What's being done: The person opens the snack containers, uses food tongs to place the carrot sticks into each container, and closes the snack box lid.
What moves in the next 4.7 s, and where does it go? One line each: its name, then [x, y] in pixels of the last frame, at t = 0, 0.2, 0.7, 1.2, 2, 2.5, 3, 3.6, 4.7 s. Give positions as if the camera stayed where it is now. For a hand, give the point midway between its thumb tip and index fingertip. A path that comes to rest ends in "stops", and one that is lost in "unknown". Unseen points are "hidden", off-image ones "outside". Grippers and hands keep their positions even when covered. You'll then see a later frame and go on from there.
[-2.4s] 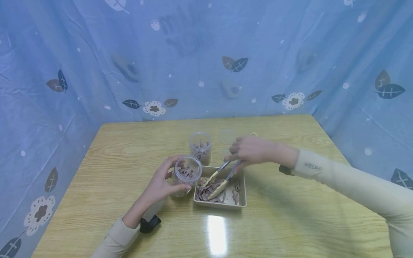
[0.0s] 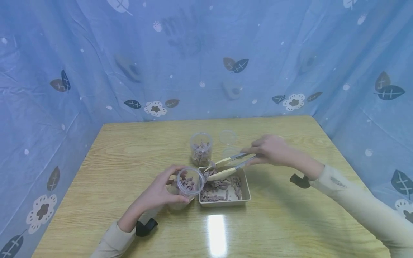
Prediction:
metal tongs with yellow tips: [237, 161] [241, 162] [246, 158] [239, 156] [241, 153] [252, 164] [248, 176] [242, 180] [237, 180]
clear plastic snack jar: [185, 186] [186, 183] [191, 176] [195, 172] [193, 171] [186, 170] [190, 175] stops
bunch of purplish carrot sticks: [210, 173] [213, 173] [213, 168] [201, 168] [196, 170] hidden hidden hidden hidden
left hand: [189, 184] [189, 181] [197, 177] [201, 173] [196, 171] [186, 166] [192, 172] [192, 173] [193, 175]
right hand: [246, 161] [251, 160] [258, 157] [249, 156] [254, 152] [267, 164] [262, 179] [249, 183] [245, 181]

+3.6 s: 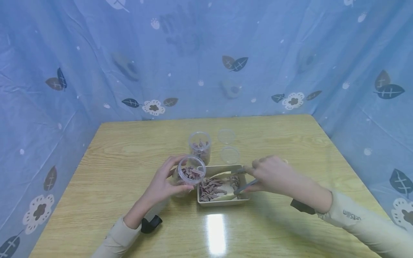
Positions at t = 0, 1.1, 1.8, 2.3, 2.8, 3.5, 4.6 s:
metal tongs with yellow tips: [241, 180] [236, 180] [237, 177] [245, 173] [254, 168] [243, 160] [229, 156]
bunch of purplish carrot sticks: [210, 188] [209, 188] [210, 183] [216, 178] [219, 171] [208, 166] [196, 168]
left hand: [190, 173] [191, 175] [191, 175] [188, 172] [190, 171] [203, 172] [199, 170]
right hand: [248, 183] [244, 180] [246, 178] [257, 175] [268, 171] [258, 162] [240, 158]

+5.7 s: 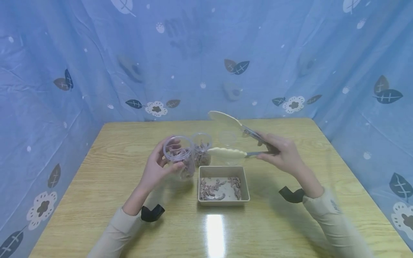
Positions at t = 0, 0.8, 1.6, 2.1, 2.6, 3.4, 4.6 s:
metal tongs with yellow tips: [247, 143] [269, 134] [281, 140] [288, 142] [292, 142] stops
clear plastic snack jar: [181, 156] [174, 144] [175, 146] [176, 147] [177, 148] [178, 149] [182, 151]
left hand: [179, 150] [172, 138] [173, 139] [175, 141] [175, 142] [177, 143] [180, 145]
right hand: [258, 145] [277, 138] [289, 145] [296, 147] [299, 153] [282, 137] [243, 137]

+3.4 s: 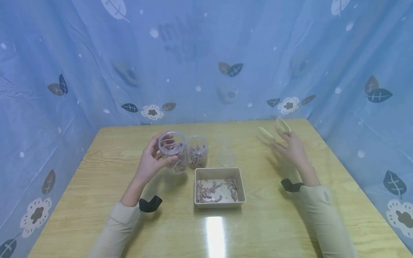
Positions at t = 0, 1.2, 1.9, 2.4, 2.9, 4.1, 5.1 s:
clear plastic snack jar: [174, 151] [177, 153] [178, 153] [179, 154] [185, 153] [198, 147] [202, 147]
clear round plastic lid: [225, 140] [225, 140] [225, 141] [225, 140] [228, 129] [222, 127] [228, 123]
left hand: [172, 145] [175, 147] [177, 147] [178, 148] [184, 148] [198, 141] [201, 138]
right hand: [277, 137] [238, 138] [226, 141] [228, 139] [229, 131] [228, 132] [235, 127]

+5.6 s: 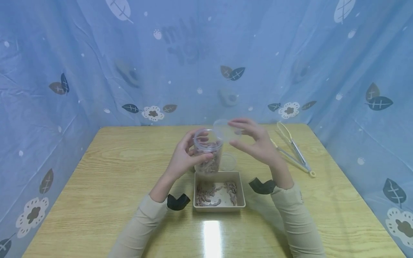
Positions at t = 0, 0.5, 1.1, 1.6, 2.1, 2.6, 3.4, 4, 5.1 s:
clear plastic snack jar: [208, 151] [208, 154] [208, 155] [208, 153] [210, 156] [210, 156] [212, 158] [210, 152] [211, 153]
clear round plastic lid: [226, 130] [214, 137] [211, 140] [210, 140] [213, 143] stops
right hand: [232, 134] [220, 140] [216, 142] [214, 142] [219, 142] [220, 141] [219, 143] [210, 142] [214, 143]

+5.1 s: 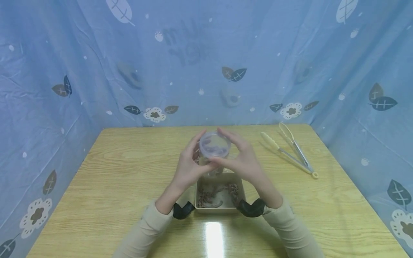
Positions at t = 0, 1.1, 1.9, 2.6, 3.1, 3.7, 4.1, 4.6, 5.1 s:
clear plastic snack jar: [212, 154] [212, 148] [210, 126] [206, 117] [203, 128] [204, 134] stops
clear round plastic lid: [215, 145] [212, 139] [209, 115] [206, 107] [203, 119] [204, 128] stops
left hand: [213, 147] [209, 139] [205, 115] [203, 107] [200, 119] [202, 128] [199, 126] [190, 132] [191, 147]
right hand: [215, 144] [221, 139] [217, 115] [212, 106] [208, 118] [209, 127] [211, 125] [220, 136] [228, 154]

